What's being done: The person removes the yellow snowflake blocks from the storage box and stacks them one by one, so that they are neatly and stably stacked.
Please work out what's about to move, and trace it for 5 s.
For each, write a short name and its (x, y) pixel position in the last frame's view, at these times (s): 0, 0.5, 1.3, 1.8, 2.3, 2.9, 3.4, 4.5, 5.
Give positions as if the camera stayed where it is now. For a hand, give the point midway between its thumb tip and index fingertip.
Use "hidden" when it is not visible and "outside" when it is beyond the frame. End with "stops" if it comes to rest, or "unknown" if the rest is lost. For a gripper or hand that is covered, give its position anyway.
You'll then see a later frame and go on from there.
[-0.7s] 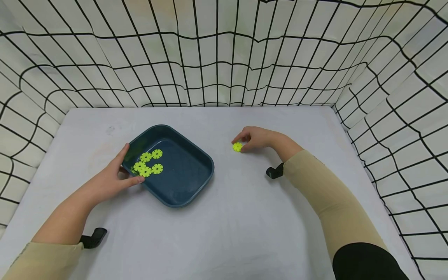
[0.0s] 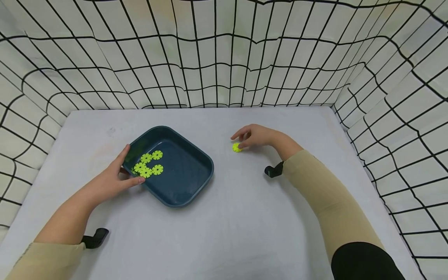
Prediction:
yellow snowflake block: (158, 170) (158, 170) (158, 170) (158, 170) (158, 170) (159, 171) (163, 169) (167, 159) (184, 143)
right hand: (227, 144) (213, 137) (157, 143) (141, 158) (147, 170) (152, 172) (155, 169) (155, 155) (173, 138)

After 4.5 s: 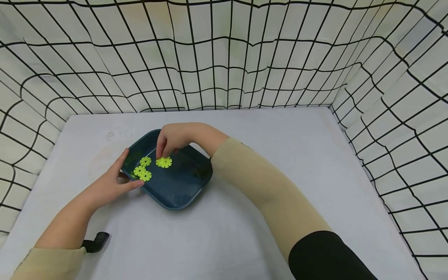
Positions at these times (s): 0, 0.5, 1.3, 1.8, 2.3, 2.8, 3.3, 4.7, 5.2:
yellow snowflake block: (166, 162) (182, 145) (223, 146) (238, 146) (238, 147) stops
right hand: (153, 158) (172, 141) (213, 142) (228, 142) (229, 142) (228, 143) (230, 145) (228, 149) (227, 149)

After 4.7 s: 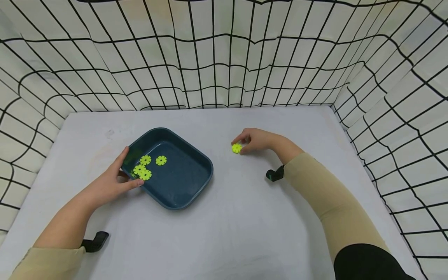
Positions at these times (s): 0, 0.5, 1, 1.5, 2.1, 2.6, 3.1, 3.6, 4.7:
right hand: (228, 148) (227, 148) (227, 149) (227, 149) (224, 141) (204, 138) (166, 142) (144, 155) (149, 167)

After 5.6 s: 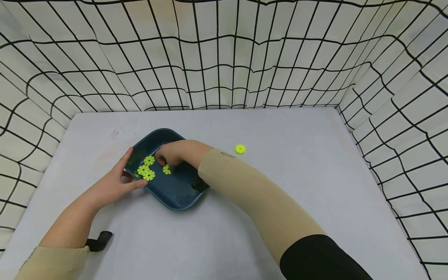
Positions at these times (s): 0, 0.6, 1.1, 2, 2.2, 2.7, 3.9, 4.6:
yellow snowflake block: (167, 169) (167, 170) (168, 171) (167, 169) (169, 170) (168, 167) (220, 144) (241, 145)
right hand: (160, 170) (160, 171) (161, 170) (160, 169) (160, 169) (157, 163) (210, 139) (232, 140)

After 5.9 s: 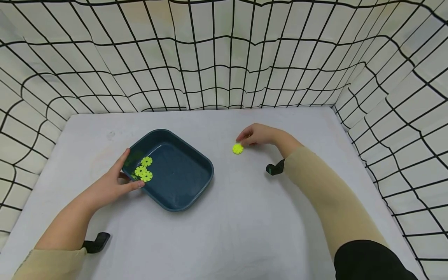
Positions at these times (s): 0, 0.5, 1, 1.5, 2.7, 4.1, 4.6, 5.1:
right hand: (231, 143) (229, 148) (229, 149) (228, 149) (208, 138) (138, 168) (135, 179) (144, 178)

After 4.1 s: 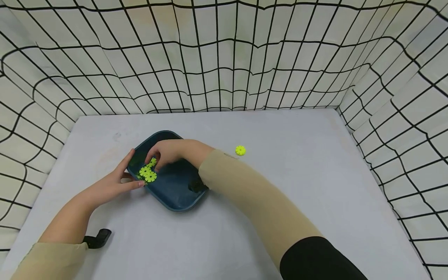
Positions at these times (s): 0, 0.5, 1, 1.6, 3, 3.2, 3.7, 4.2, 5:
yellow snowflake block: (150, 177) (150, 177) (157, 178) (161, 178) (175, 159) (182, 152) (221, 143) (242, 147) (241, 149)
right hand: (142, 168) (140, 179) (148, 179) (154, 179) (163, 155) (172, 148) (211, 138) (232, 141) (231, 144)

